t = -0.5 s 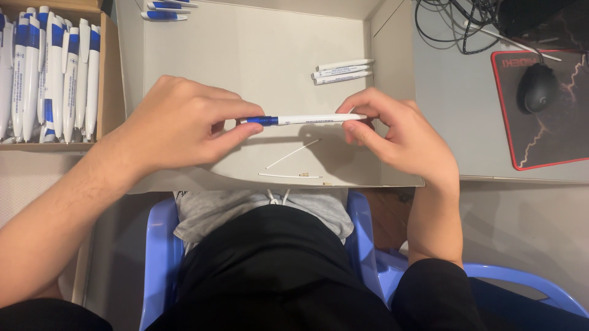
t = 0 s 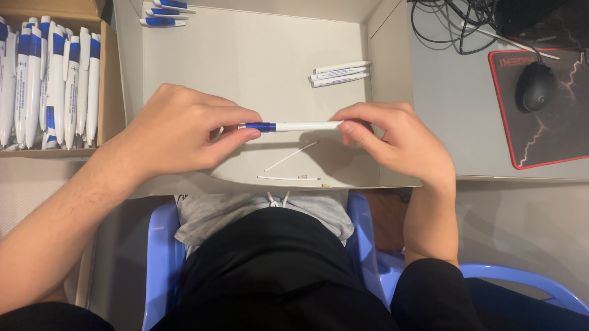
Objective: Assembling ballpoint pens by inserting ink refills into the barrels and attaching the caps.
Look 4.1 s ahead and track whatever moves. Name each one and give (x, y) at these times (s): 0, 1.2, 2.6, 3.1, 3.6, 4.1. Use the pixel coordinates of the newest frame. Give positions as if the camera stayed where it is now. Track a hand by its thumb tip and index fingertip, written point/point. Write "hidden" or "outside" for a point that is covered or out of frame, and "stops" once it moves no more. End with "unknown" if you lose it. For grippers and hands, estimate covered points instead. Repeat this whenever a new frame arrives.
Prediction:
right hand: (345, 123)/(335, 128) (350, 130)/(348, 118) (351, 126)/(349, 128) (356, 121)/(353, 135) stops

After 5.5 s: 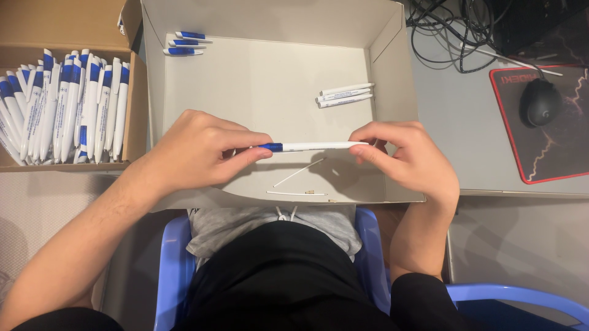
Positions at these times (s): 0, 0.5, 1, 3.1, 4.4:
left hand: (266, 150)/(269, 153) (264, 150)/(269, 148) (264, 149)/(267, 152) outside unknown
right hand: (353, 147)/(353, 152) (352, 150)/(353, 149) (351, 154)/(350, 144) (347, 153)/(344, 159) (373, 191)/(389, 187)

